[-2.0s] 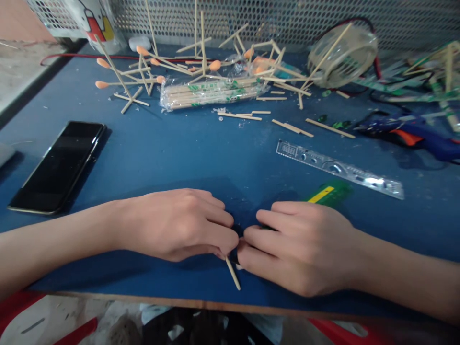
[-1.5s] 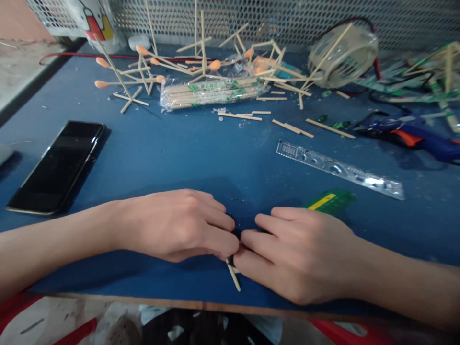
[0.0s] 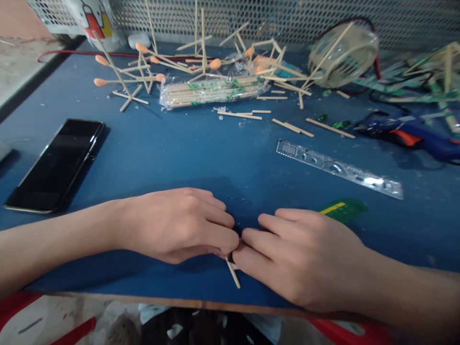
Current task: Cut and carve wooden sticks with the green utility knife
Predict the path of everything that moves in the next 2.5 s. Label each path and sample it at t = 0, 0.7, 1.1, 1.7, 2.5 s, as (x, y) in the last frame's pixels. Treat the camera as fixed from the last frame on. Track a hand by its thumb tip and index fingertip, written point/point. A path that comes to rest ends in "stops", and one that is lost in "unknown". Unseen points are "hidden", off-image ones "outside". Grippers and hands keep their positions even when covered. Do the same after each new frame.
green utility knife: (336, 210) (331, 201) (329, 196) (334, 142) (302, 151)
short wooden stick: (231, 268) (231, 267) (230, 269) (218, 217) (219, 217)
left hand: (231, 252)/(212, 257) (228, 249)/(214, 256) (230, 253)/(215, 259) (210, 202)/(219, 213) (214, 203)/(212, 210)
right hand: (242, 253)/(251, 259) (242, 251)/(252, 255) (247, 247)/(242, 251) (243, 192)/(253, 186) (230, 206)/(237, 205)

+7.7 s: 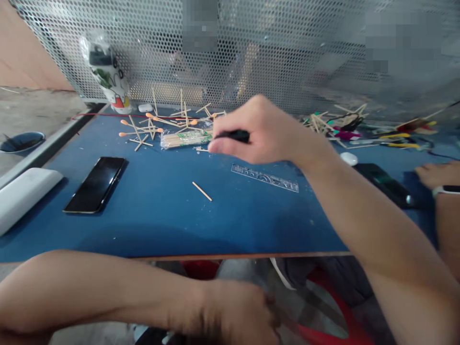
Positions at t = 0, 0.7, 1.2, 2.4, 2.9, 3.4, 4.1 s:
green utility knife: (237, 137) (245, 160) (242, 164) (242, 171) (243, 171) stops
right hand: (211, 149)/(228, 153) (216, 205)/(221, 190) (217, 207)/(222, 194) (212, 203)/(216, 204) stops

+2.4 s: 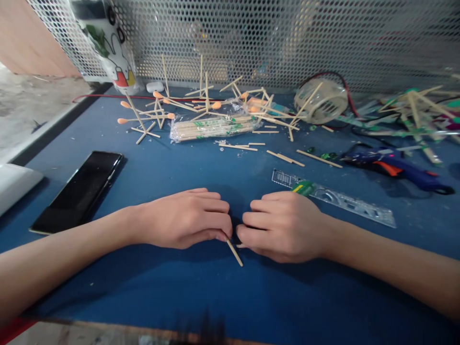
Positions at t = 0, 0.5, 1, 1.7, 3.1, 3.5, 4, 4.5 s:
green utility knife: (301, 189) (303, 188) (303, 189) (308, 192) (311, 197) (310, 193) (311, 200) (311, 197)
short wooden stick: (231, 247) (240, 235) (239, 242) (238, 237) (240, 249) (234, 246) stops

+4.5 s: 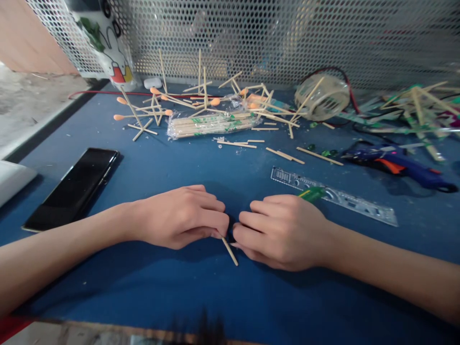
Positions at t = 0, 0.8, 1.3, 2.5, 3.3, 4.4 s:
right hand: (239, 242)/(244, 237) (239, 239)/(246, 239) (240, 236)/(245, 237) (243, 233)/(244, 237) (237, 245)/(245, 243) (235, 246)/(246, 244)

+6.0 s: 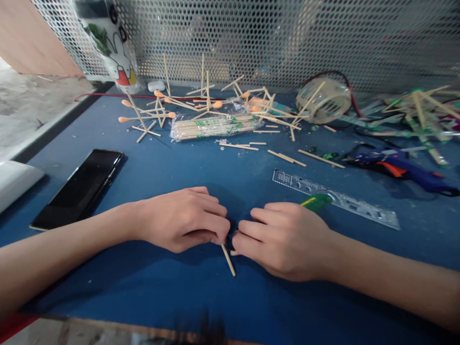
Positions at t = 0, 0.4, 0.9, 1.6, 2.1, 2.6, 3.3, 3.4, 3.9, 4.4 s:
right hand: (241, 242)/(247, 248) (241, 241)/(248, 247) (242, 241)/(247, 248) (241, 244)/(247, 248) (242, 244)/(245, 247) (242, 244)/(246, 249) (244, 243)/(239, 246) (245, 242)/(238, 246) (242, 247)/(244, 250) (241, 243)/(248, 250)

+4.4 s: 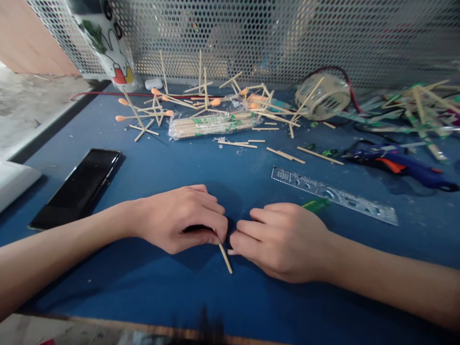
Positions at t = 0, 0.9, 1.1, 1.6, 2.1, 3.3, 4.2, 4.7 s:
right hand: (240, 241)/(247, 247) (237, 241)/(241, 245) (237, 243)/(243, 245) (237, 242)/(246, 247) (238, 241)/(241, 246) (238, 249)/(241, 247) (237, 252)/(243, 247) (242, 245)/(244, 249)

